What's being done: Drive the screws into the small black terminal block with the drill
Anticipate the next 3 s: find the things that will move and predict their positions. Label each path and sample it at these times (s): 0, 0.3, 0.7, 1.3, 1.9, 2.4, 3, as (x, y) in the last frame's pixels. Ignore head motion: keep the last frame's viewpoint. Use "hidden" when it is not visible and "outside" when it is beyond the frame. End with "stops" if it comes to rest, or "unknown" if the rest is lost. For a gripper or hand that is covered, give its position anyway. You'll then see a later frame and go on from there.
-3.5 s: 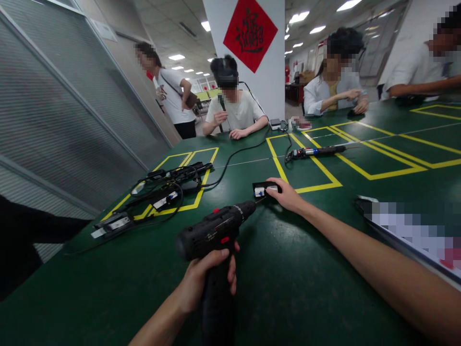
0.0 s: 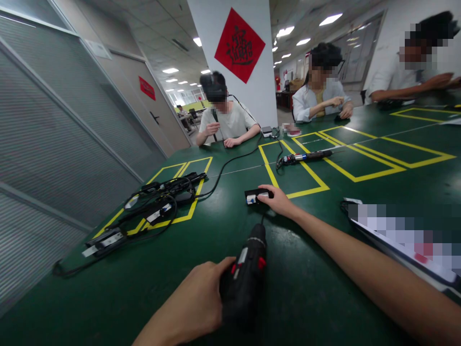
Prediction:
black cordless drill: (246, 282) (258, 291) (261, 288) stops
tiny black connector piece: hidden hidden hidden hidden (139, 264) (118, 266) (129, 266)

